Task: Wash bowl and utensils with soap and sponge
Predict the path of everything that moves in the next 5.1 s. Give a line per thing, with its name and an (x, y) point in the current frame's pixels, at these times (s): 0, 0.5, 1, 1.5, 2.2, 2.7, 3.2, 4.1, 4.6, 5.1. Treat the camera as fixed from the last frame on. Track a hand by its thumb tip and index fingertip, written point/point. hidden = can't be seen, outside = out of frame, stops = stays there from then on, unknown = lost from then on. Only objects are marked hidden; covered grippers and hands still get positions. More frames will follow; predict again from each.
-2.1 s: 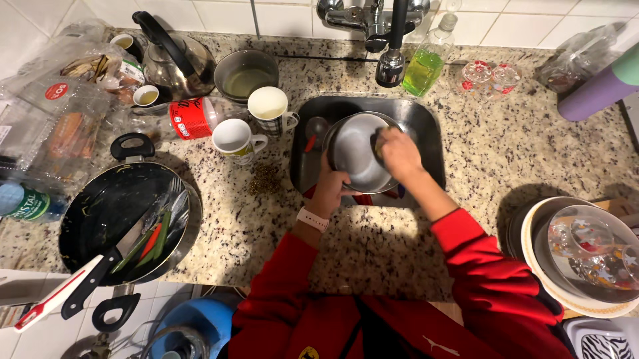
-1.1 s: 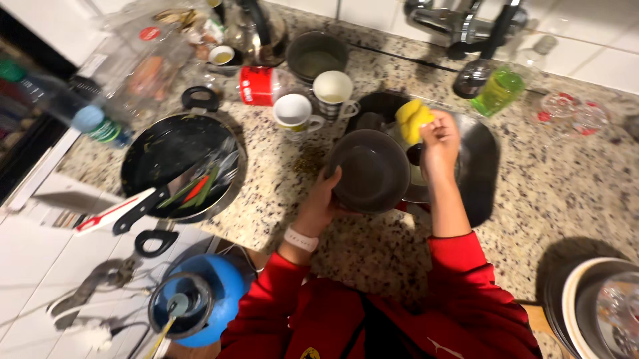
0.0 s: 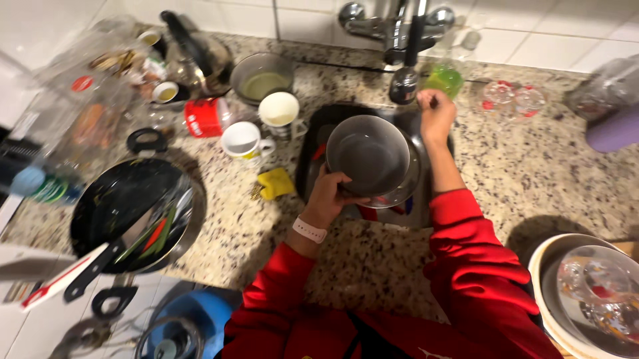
dark grey ceramic bowl: (367, 156) (387, 131) (387, 130) (386, 132) (381, 160) (374, 145) (402, 159) (392, 159) (383, 147) (402, 142)
left hand: (351, 178)/(333, 159) (369, 153)/(361, 134) (370, 153)/(362, 133) (369, 154)/(362, 135) (370, 176)/(352, 153) (358, 166)/(344, 144) (377, 147)/(369, 153) (381, 129)/(373, 134) (368, 114)/(366, 127) (366, 111)/(367, 130)
right hand: (416, 94)/(419, 93) (430, 51)/(436, 35) (428, 50)/(432, 42) (427, 54)/(432, 44) (360, 145)/(356, 142) (397, 157)/(408, 157) (433, 158)/(439, 141) (407, 139)/(411, 135) (391, 130)/(398, 136) (436, 145)/(437, 125)

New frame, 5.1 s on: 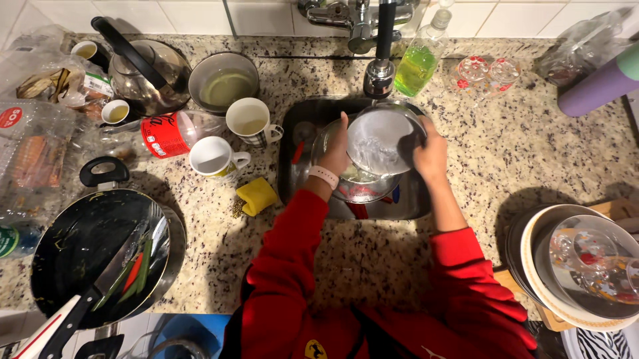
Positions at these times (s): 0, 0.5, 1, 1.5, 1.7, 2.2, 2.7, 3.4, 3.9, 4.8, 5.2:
dark grey ceramic bowl: (385, 139) (384, 132) (362, 128) (369, 137) (381, 139) (395, 141) (372, 127) (360, 142) (388, 147) (370, 151) (377, 145)
left hand: (344, 113)/(347, 130) (349, 113)/(358, 115) (335, 116)/(348, 111) (338, 117)/(352, 115) (344, 114)/(358, 117) (365, 122)/(376, 137) (349, 113)/(344, 105) (333, 113)/(333, 127) (366, 149)/(352, 151) (343, 129)/(339, 136) (338, 126)/(356, 145)
right hand: (419, 138)/(418, 117) (409, 140)/(412, 123) (353, 150)/(362, 122) (395, 101)/(397, 113) (414, 106)/(398, 121) (428, 104)/(437, 140) (357, 165)/(366, 171) (399, 147)/(396, 114) (418, 152)/(418, 118) (385, 124)/(393, 123) (347, 152)/(338, 153)

